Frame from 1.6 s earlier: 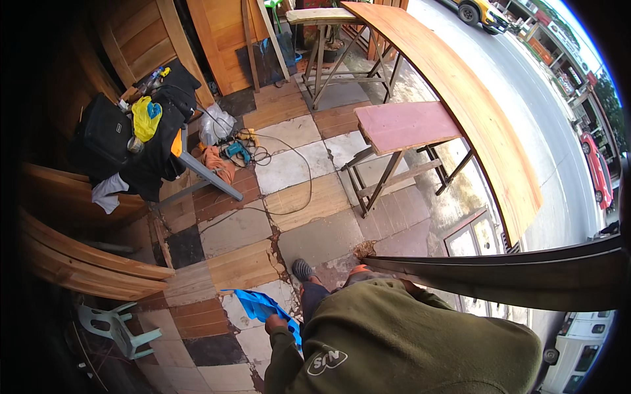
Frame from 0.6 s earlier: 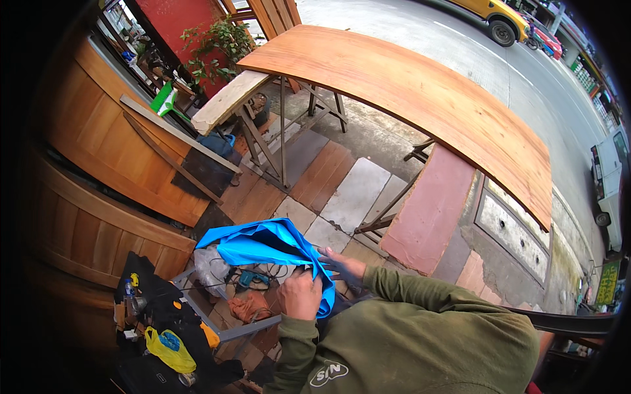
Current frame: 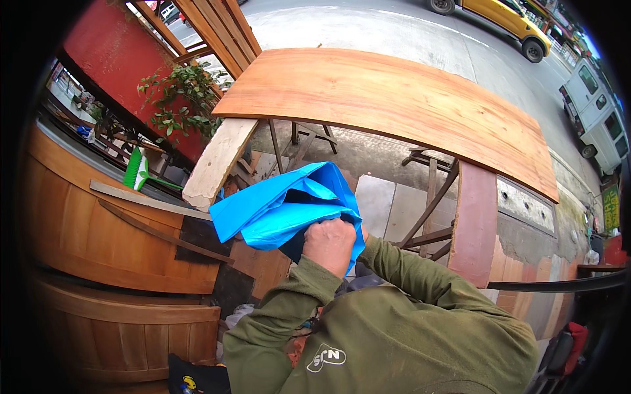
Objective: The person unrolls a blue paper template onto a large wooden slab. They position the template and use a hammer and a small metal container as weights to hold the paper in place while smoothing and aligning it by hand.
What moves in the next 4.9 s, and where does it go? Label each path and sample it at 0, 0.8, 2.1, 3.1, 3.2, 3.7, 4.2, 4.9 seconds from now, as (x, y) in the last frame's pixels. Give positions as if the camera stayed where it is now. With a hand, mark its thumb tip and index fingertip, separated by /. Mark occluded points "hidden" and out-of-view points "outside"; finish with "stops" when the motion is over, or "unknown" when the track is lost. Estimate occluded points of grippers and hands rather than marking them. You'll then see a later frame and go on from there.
blue paper template: (288, 209) (318, 76) (312, 89) (319, 74) (317, 77) (326, 94) (329, 100) (320, 95)
left hand: (339, 234)/(338, 234) (347, 107)/(343, 108) (293, 128)/(289, 126) (255, 87)/(253, 87) (239, 96)/(236, 95) (230, 133)/(229, 136) (233, 124)/(230, 124) (232, 103)/(228, 101)
right hand: (334, 215)/(319, 213) (354, 94)/(339, 92) (324, 122)/(314, 89) (394, 76)/(388, 82) (403, 78)/(397, 81) (437, 92)/(432, 98) (446, 122)/(448, 123) (428, 140)/(434, 142)

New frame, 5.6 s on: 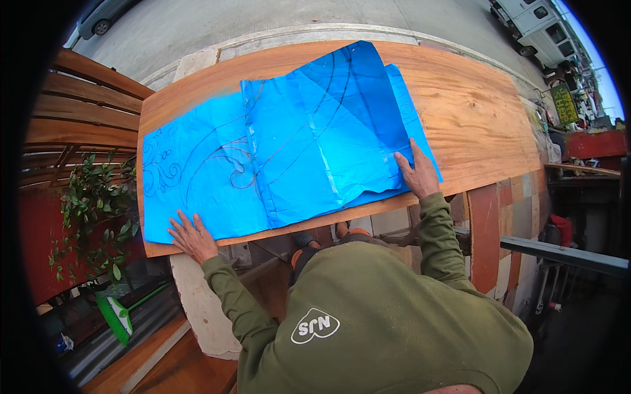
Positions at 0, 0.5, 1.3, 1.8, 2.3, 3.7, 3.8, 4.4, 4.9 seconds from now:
blue paper template: (286, 156) (312, 144) (390, 131) (410, 134) (423, 128) (301, 149) (298, 150) (304, 141) (299, 145)
left hand: (196, 214)/(178, 208) (222, 191)/(208, 180) (220, 196)/(203, 184) (206, 204)/(180, 207) (186, 238)/(170, 256) (154, 245)/(152, 244) (155, 246)/(152, 246) (155, 239)/(151, 243) (187, 197)/(169, 189)
right hand: (395, 157)/(413, 137) (397, 144)/(400, 151) (540, 128)/(535, 127) (543, 143)/(546, 146) (537, 126)/(546, 124) (416, 168)/(421, 144) (412, 169)/(417, 145) unknown

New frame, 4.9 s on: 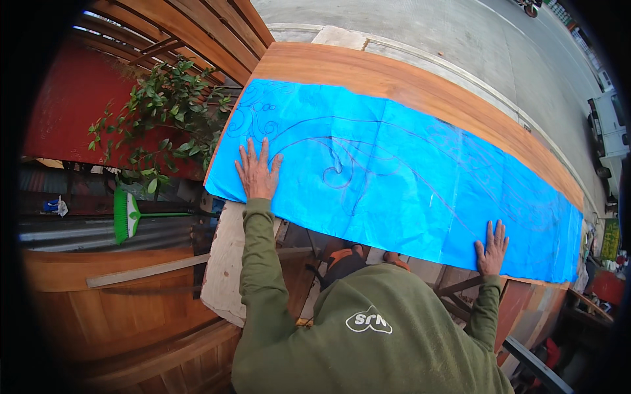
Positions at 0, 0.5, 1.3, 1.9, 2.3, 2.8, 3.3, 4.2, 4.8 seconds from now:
blue paper template: (404, 172) (400, 171) (365, 150) (332, 132) (272, 135) (264, 137) stops
left hand: (274, 157)/(260, 140) (290, 158)/(268, 139) (295, 160)/(273, 138) (247, 188)/(233, 173) (232, 193)/(217, 185) (230, 198)/(214, 197) (229, 202)/(218, 201) (224, 203)/(218, 203) (225, 206)/(220, 204)
right hand: (476, 241)/(491, 222) (482, 242)/(494, 225) (282, 164)/(274, 134) (286, 114)/(294, 94) (276, 94)/(285, 81) (268, 85)/(277, 81) stops

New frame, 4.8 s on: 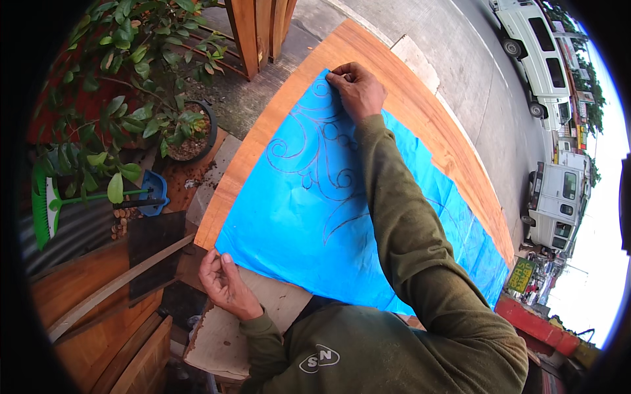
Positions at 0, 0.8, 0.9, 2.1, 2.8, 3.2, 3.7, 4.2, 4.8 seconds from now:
blue paper template: (355, 207) (310, 234) (312, 236) (336, 238) (328, 244) (327, 255) (339, 276) stops
left hand: (224, 258)/(212, 251) (236, 250)/(209, 238) (236, 248)/(210, 236) (229, 240)/(219, 248) (223, 241)/(207, 238) (225, 225)/(206, 231) (296, 340)/(282, 345) (292, 386)/(295, 385) outside
right hand: (327, 78)/(334, 77) (315, 89)/(333, 72) (314, 89)/(333, 73) (309, 89)/(329, 73) (311, 87)/(331, 71) (321, 67)/(335, 53) (323, 29)/(319, 23) (347, 71)/(351, 53) (390, 163)/(402, 137)

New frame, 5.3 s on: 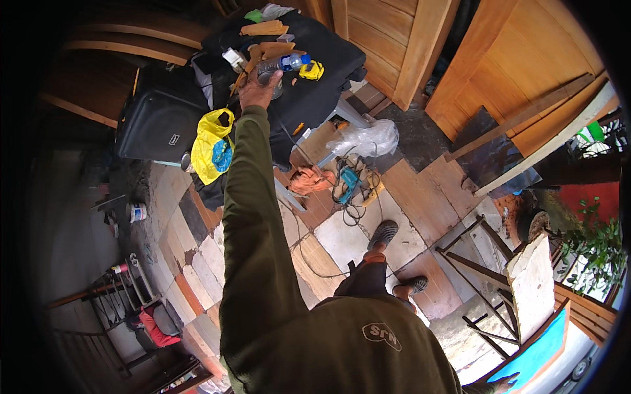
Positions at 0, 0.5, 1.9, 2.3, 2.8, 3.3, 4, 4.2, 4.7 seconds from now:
blue paper template: (532, 357) (532, 357) (532, 357) (532, 357) (532, 357) (532, 357) (532, 357) (429, 390) (420, 387)
small wooden-handled hammer: hidden (244, 111) hidden hidden (518, 358) (521, 349) (523, 361) (504, 388) (504, 388)
small metal can: (187, 163) (185, 162) outside outside outside outside stops
left hand: (275, 80)/(253, 71) (191, 151)/(181, 161) (340, 100)/(325, 78) (370, 131)/(331, 90) (512, 375)/(528, 372) (514, 363)/(522, 363) (520, 368)/(525, 363) outside outside
right hand: (521, 369)/(520, 375) (525, 365)/(524, 372) outside outside (465, 390)/outside outside outside outside outside

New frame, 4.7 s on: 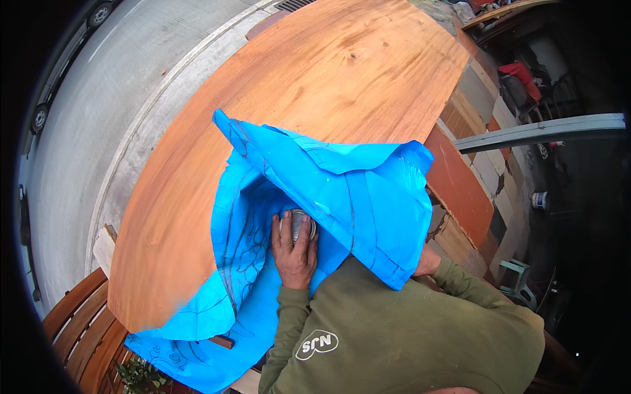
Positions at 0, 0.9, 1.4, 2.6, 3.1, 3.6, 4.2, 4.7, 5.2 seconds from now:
blue paper template: (301, 212) (315, 193) (327, 179) hidden (337, 197) (352, 149) stops
small metal can: (298, 228) (304, 232) (296, 244) (289, 242) (284, 228) (282, 227) (265, 255) (267, 226) (237, 191)
left hand: (312, 236)/(309, 218) (318, 239)/(316, 221) (310, 246)/(303, 234) (304, 244)/(276, 213) (291, 231)/(253, 203) (285, 223)/(250, 205) (261, 247)/(239, 228) (264, 222)/(231, 204) (259, 180)/(221, 178)
right hand: (391, 267)/(382, 254) (395, 53)/(395, 54) (404, 6)/(406, 7) unknown

